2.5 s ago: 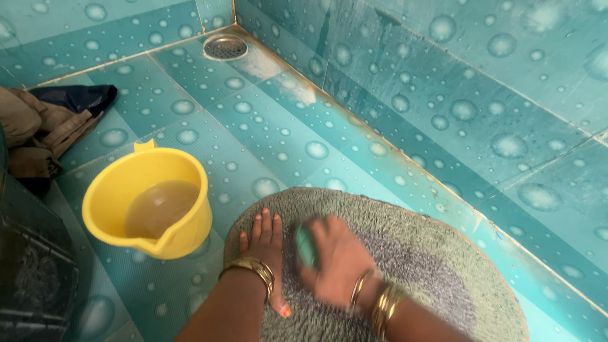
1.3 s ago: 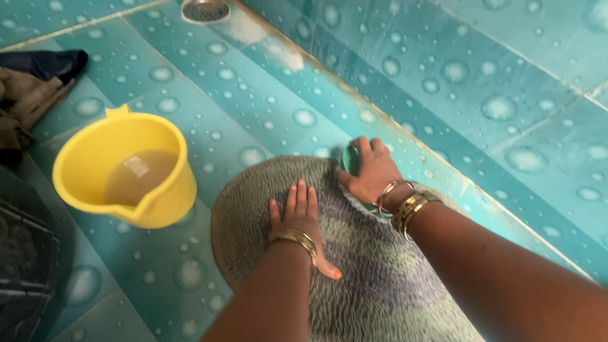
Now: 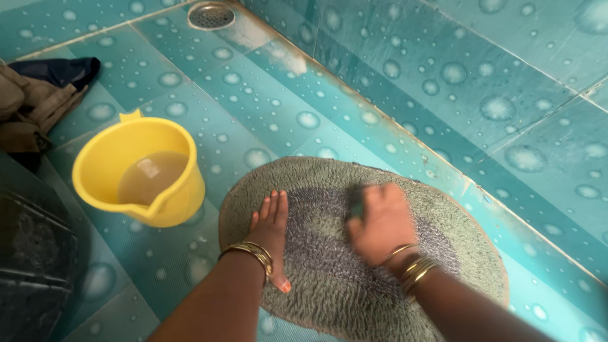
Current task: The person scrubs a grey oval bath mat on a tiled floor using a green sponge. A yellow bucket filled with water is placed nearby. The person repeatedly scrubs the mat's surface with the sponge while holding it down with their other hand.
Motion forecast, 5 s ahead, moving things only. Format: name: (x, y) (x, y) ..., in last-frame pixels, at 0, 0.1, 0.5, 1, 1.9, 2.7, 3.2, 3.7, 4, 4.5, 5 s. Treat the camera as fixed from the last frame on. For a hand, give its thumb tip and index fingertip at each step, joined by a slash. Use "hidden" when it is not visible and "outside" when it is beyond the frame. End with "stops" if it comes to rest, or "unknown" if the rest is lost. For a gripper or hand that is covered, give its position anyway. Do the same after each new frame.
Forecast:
green scrubber: (359, 202) (380, 199) (333, 213) (383, 184) (300, 214) (388, 187) (337, 179) (380, 181) (332, 167) (384, 181) (318, 194)
grey oval bath mat: (361, 251) (361, 252) (361, 251) (353, 251) (316, 255) (317, 258) (302, 255) (339, 249) (330, 248) (339, 249) (339, 248)
left hand: (283, 292)/(281, 195) (283, 292)/(282, 195) (286, 292)/(279, 195) (356, 253)/(289, 190) (301, 308)/(251, 215) (306, 311)/(256, 215) (300, 308)/(271, 204) (329, 287)/(289, 196) (327, 282)/(268, 201) (328, 283)/(267, 209) (328, 283)/(269, 207)
right hand: (350, 226)/(363, 191) (365, 214)/(383, 182) (334, 233)/(343, 193) (373, 199)/(388, 167) (302, 232)/(301, 192) (371, 195)/(383, 171) (326, 192)/(339, 163) (371, 190)/(389, 164) (315, 182)/(335, 156) (368, 191)/(380, 164) (318, 210)/(324, 180)

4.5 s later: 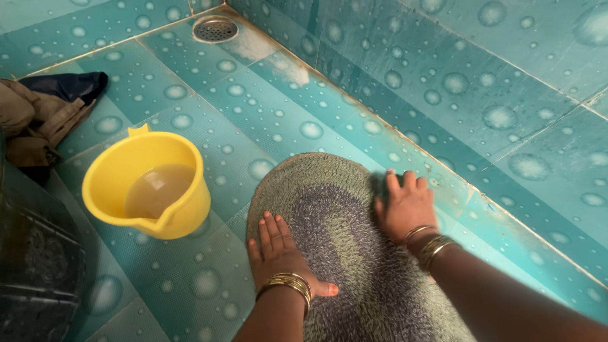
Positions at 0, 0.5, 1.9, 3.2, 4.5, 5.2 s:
green scrubber: (391, 188) (326, 201) (357, 170) (378, 184) (373, 185) (302, 211)
grey oval bath mat: (347, 256) (346, 255) (330, 255) (326, 261) (329, 267) (325, 265)
left hand: (335, 291)/(274, 215) (336, 291)/(277, 213) (340, 292)/(278, 217) (327, 315)/(284, 219) (326, 313)/(285, 219) (325, 318)/(288, 221)
right hand: (376, 198)/(388, 171) (325, 217)/(332, 187) (346, 191)/(357, 153) (364, 198)/(375, 166) (363, 200)/(381, 175) (303, 223)/(312, 193)

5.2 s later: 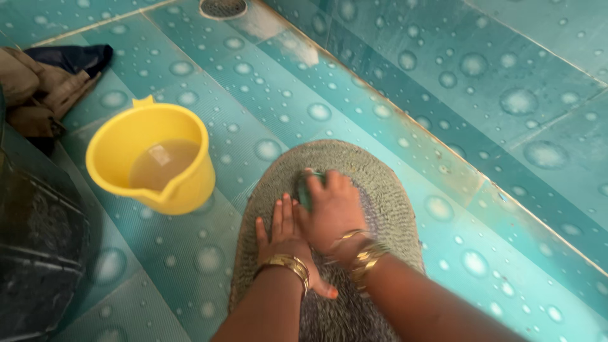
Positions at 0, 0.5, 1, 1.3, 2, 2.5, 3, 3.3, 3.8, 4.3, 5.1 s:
green scrubber: (309, 190) (308, 163) (394, 149) (304, 156) (369, 161) (373, 164) (396, 185) (314, 165) (309, 177) (383, 162) (388, 160)
grey oval bath mat: (331, 245) (327, 244) (334, 241) (325, 240) (329, 237) (328, 239) (308, 242) (298, 242) (299, 246) (302, 244) (303, 240)
left hand: (329, 296)/(293, 200) (331, 291)/(293, 197) (332, 293)/(292, 198) (330, 293)/(293, 197) (337, 250)/(297, 178) (372, 265)/(284, 214) (336, 275)/(276, 188) (335, 274)/(273, 189) (318, 282)/(276, 190) (323, 278)/(264, 192) (321, 277)/(266, 192)
right hand: (309, 203)/(319, 172) (307, 182)/(319, 152) (372, 163)/(387, 133) (289, 179)/(304, 132) (358, 178)/(373, 150) (360, 182)/(382, 152) (391, 174)/(397, 162) (306, 188)/(316, 151) (301, 200)/(300, 156) (368, 180)/(375, 144) (377, 175)/(389, 139)

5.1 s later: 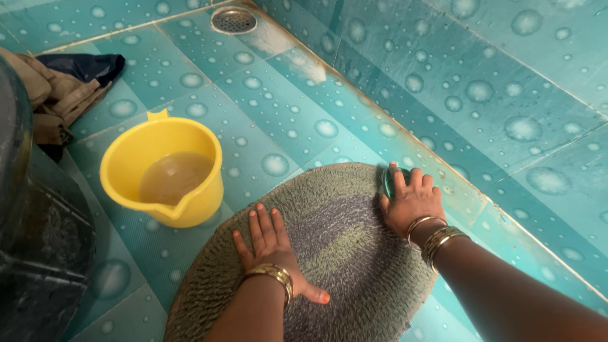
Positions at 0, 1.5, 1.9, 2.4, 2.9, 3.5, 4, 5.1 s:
green scrubber: (394, 182) (394, 180) (305, 189) (421, 166) (352, 179) (360, 184) (370, 194) (301, 191)
grey oval bath mat: (309, 260) (308, 263) (308, 262) (310, 257) (307, 259) (314, 274) (315, 276) (321, 270)
left hand: (326, 300)/(273, 210) (326, 299)/(274, 209) (326, 300)/(274, 208) (327, 297)/(275, 208) (327, 299)/(275, 209) (327, 319)/(310, 212) (338, 288)/(283, 205) (329, 300)/(288, 206)
right hand: (383, 197)/(396, 162) (378, 190)/(395, 162) (297, 206)/(308, 171) (397, 179)/(415, 147) (343, 197)/(352, 158) (353, 202)/(366, 178) (359, 205)/(378, 182) (296, 208)/(302, 176)

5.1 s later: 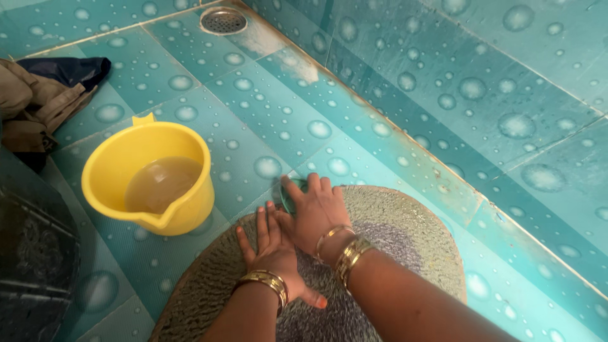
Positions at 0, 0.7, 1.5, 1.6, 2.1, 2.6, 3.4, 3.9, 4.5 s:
green scrubber: (294, 195) (319, 192) (382, 187) (382, 187) (382, 185) (381, 186) (383, 186) (315, 210) (426, 196)
right hand: (289, 212)/(295, 179) (312, 201)/(322, 175) (365, 196)/(388, 168) (365, 197)/(387, 168) (366, 197)/(387, 168) (366, 197)/(387, 168) (367, 197)/(388, 168) (306, 225)/(326, 193) (409, 204)/(432, 177)

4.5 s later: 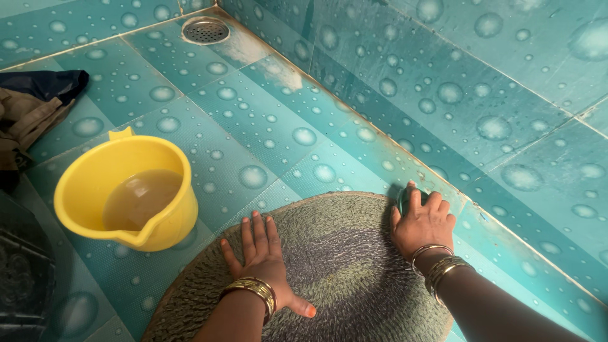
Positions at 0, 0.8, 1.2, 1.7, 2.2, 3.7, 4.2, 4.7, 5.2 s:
green scrubber: (409, 200) (401, 204) (386, 208) (304, 217) (390, 183) (366, 197) (313, 197) (312, 203) (370, 194)
right hand: (392, 209)/(413, 182) (380, 213)/(399, 183) (372, 219)/(384, 195) (298, 232)/(310, 195) (372, 192)/(386, 163) (351, 206)/(365, 178) (310, 211)/(321, 181) (310, 212)/(321, 183) (354, 205)/(373, 180)

